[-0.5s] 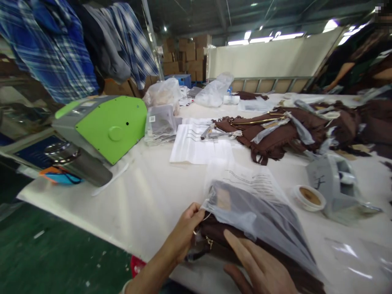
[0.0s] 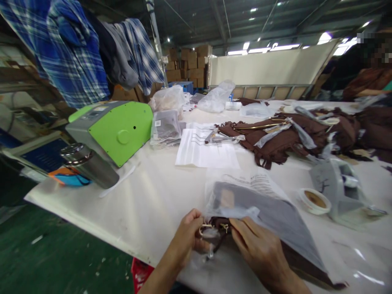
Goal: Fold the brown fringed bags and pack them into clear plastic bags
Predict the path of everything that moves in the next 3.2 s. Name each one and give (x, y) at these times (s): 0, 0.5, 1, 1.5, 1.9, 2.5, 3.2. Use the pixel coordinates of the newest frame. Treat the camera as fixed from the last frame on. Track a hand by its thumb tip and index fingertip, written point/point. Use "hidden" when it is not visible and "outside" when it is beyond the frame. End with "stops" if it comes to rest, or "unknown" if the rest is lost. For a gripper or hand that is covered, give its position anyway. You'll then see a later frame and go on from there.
brown fringed bag: (263, 230) (251, 215) (243, 208) (242, 209) (243, 209) (239, 211) (220, 208)
clear plastic bag with printed text: (260, 212) (245, 202) (234, 199) (232, 201) (232, 199) (228, 204) (216, 202)
left hand: (208, 216)/(205, 220) (194, 211)/(196, 221) (205, 223)/(201, 234) (189, 232)/(189, 240) (188, 218)/(189, 221) (207, 258)/(212, 255) (261, 228)/(277, 218)
right hand: (236, 227)/(230, 222) (220, 224)/(213, 218) (218, 222)/(213, 225) (220, 218)/(210, 215) (210, 236)/(193, 222) (224, 228)/(212, 215) (282, 224)/(277, 220)

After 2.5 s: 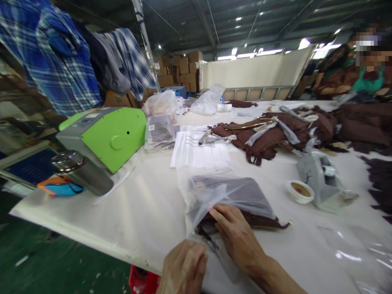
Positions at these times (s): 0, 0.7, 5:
brown fringed bag: (233, 206) (216, 206) (235, 204)
clear plastic bag with printed text: (222, 200) (212, 201) (236, 210)
left hand: (203, 253)/(208, 250) (256, 222)/(270, 211) (202, 224)/(206, 222)
right hand: (219, 224)/(208, 212) (275, 216)/(270, 213) (207, 216)/(206, 205)

